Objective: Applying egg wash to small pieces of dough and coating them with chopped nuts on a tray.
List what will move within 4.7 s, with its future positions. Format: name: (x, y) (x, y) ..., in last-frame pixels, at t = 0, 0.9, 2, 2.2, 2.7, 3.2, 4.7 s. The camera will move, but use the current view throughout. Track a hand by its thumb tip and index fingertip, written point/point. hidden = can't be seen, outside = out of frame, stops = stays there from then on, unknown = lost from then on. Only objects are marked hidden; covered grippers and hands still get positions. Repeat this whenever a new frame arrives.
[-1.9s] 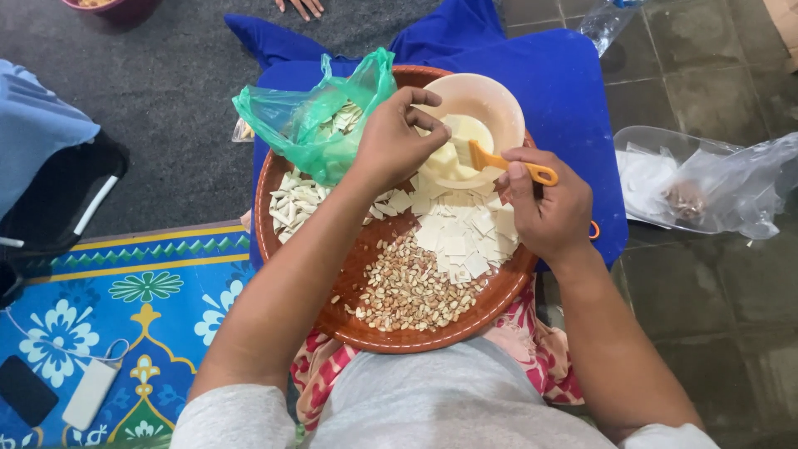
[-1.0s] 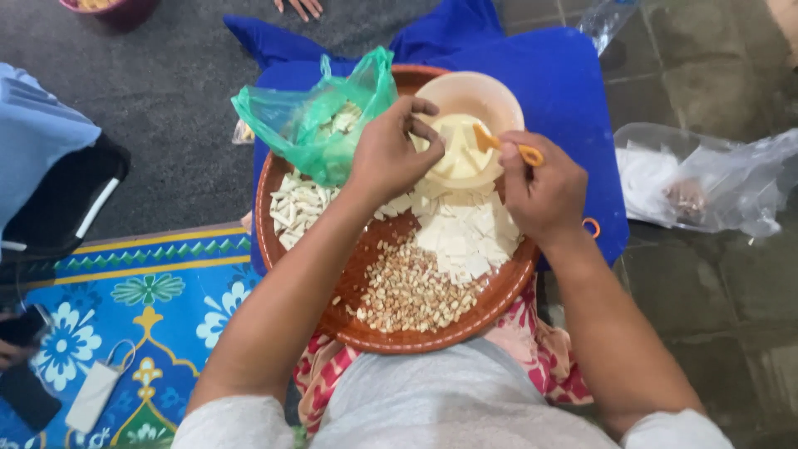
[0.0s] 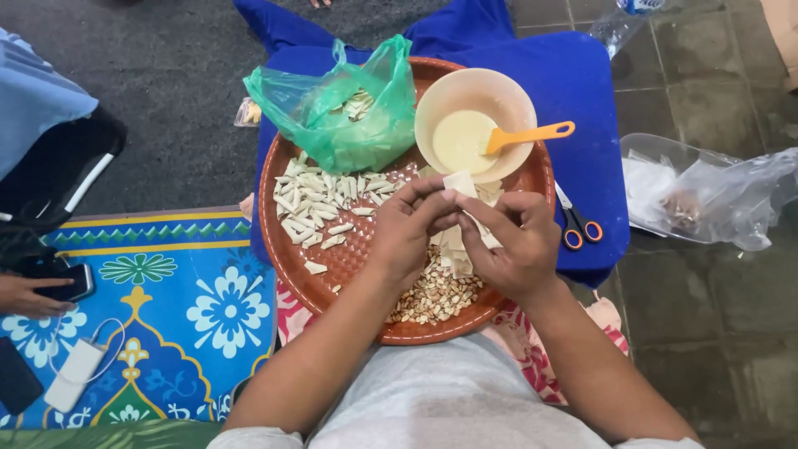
left hand: (450, 194)/(448, 183) (449, 205)/(448, 192) (453, 212)/(451, 195) (454, 211)/(443, 184) (450, 210)/(425, 182) stops

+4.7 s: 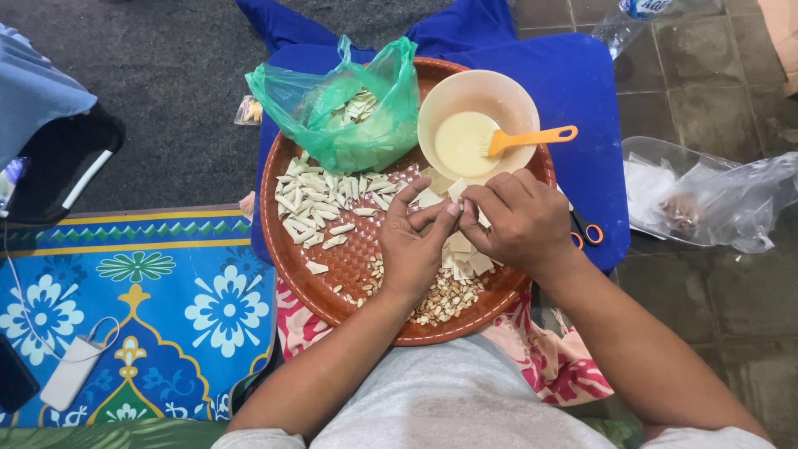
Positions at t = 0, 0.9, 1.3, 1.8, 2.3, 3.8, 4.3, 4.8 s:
right hand: (473, 197)/(474, 192) (472, 199)/(474, 201) (469, 202)/(468, 203) (470, 203)/(462, 203) (459, 210)/(458, 206) (465, 214)/(467, 205) stops

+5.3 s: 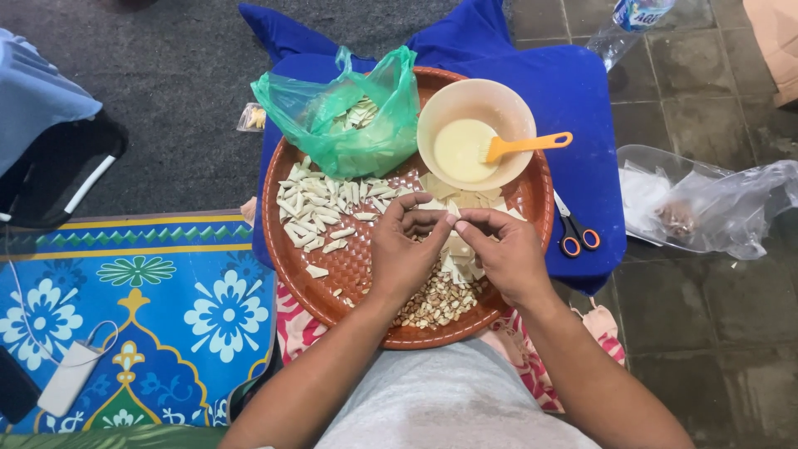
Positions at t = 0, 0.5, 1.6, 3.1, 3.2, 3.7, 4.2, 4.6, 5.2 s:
small dough piece: (453, 211) (452, 217) (450, 232) (337, 238) (333, 238) (330, 239) (347, 242) stops
left hand: (452, 220)/(430, 199) (457, 226)/(430, 204) (448, 227)/(456, 199) (348, 247)/(341, 207) (342, 245)/(334, 207) (336, 249)/(327, 225) (354, 249)/(360, 228) (345, 235)/(342, 233) (347, 238)/(345, 230)
right hand: (460, 226)/(459, 212) (465, 234)/(456, 216) (487, 241)/(469, 214) (492, 249)/(477, 242) (492, 250)/(476, 244) (490, 249)/(476, 243) (490, 250)/(475, 244) (491, 251)/(475, 245) (481, 261)/(467, 254)

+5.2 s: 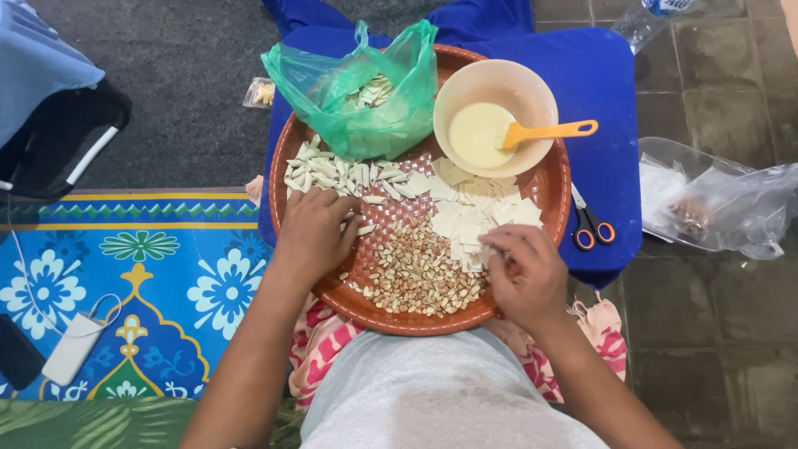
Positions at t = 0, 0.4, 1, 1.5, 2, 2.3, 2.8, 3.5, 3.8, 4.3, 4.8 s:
small dough piece: hidden hidden hidden hidden hidden hidden hidden (481, 229) (460, 238) (458, 254) (510, 199)
pink patterned cloth: (539, 357) (539, 357) (580, 348) (585, 346) (571, 352) (548, 361) stops
left hand: (356, 219)/(355, 210) (410, 267)/(414, 251) (407, 264)/(406, 260) (404, 259)/(409, 248) (411, 269)/(409, 265) (426, 281)/(430, 269) (411, 281)/(411, 266) (459, 264)/(472, 234) (451, 266)/(457, 230) (451, 261)/(465, 252) (437, 271)/(445, 255)
right hand: (494, 249)/(481, 241) (463, 268)/(458, 262) (522, 300)/(533, 294) (507, 294)/(517, 285) (520, 329)/(527, 321) (534, 234)/(539, 231) (519, 219)/(527, 201) (483, 241)/(497, 203) (458, 255)/(470, 213) (461, 253)/(461, 239) (512, 207)/(507, 194)

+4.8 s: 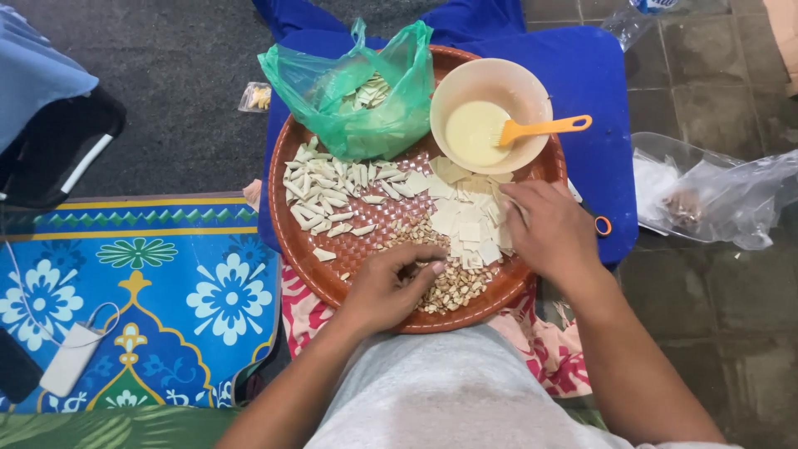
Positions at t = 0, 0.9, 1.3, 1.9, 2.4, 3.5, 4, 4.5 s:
small dough piece: hidden hidden hidden (494, 192) (476, 213) (493, 228) (504, 204) (473, 211)
left hand: (436, 272)/(443, 256) (440, 281)/(448, 267) (446, 280)/(455, 265) (455, 251)/(459, 233) (475, 223)/(463, 199) (485, 233)/(484, 208) (493, 206)/(492, 181) (468, 213)/(466, 194)
right hand: (508, 207)/(502, 195) (498, 198)/(495, 192) (489, 199)/(484, 190) (509, 191)/(510, 188) (486, 226)/(488, 217) (496, 243)/(501, 228) (516, 214)/(522, 195) (515, 208)/(518, 183)

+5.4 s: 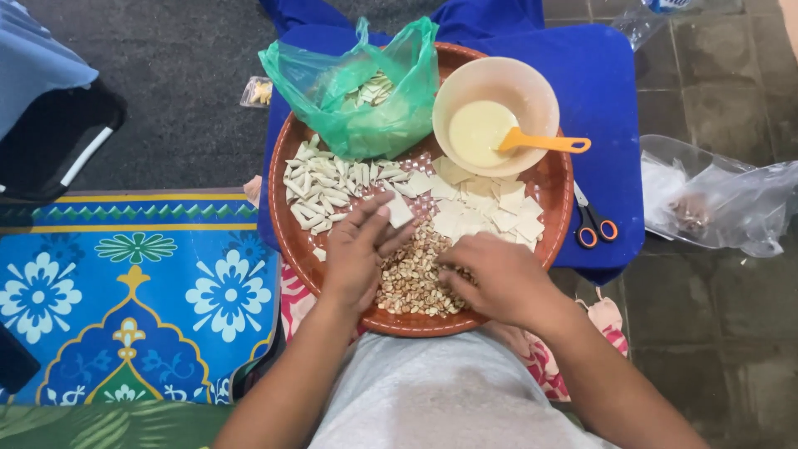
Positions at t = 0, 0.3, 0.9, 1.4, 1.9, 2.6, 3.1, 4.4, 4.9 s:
small dough piece: (398, 211) (390, 209) (398, 213) (405, 218) (403, 216) (403, 218) (414, 227) (439, 244) (441, 245)
left hand: (382, 213)/(389, 197) (380, 215)/(379, 195) (391, 221)/(389, 198) (398, 228)/(394, 205) (395, 222)/(392, 201) (395, 225)/(392, 203) (405, 234)/(405, 211) (432, 243)/(425, 221) (432, 243)/(422, 221)
right hand: (453, 276)/(446, 264) (450, 281)/(452, 268) (460, 285)/(456, 268) (462, 277)/(457, 262) (447, 266)/(447, 258) (443, 248)/(445, 240) (455, 241)/(445, 238) (449, 242)/(447, 232) (450, 241)/(452, 240)

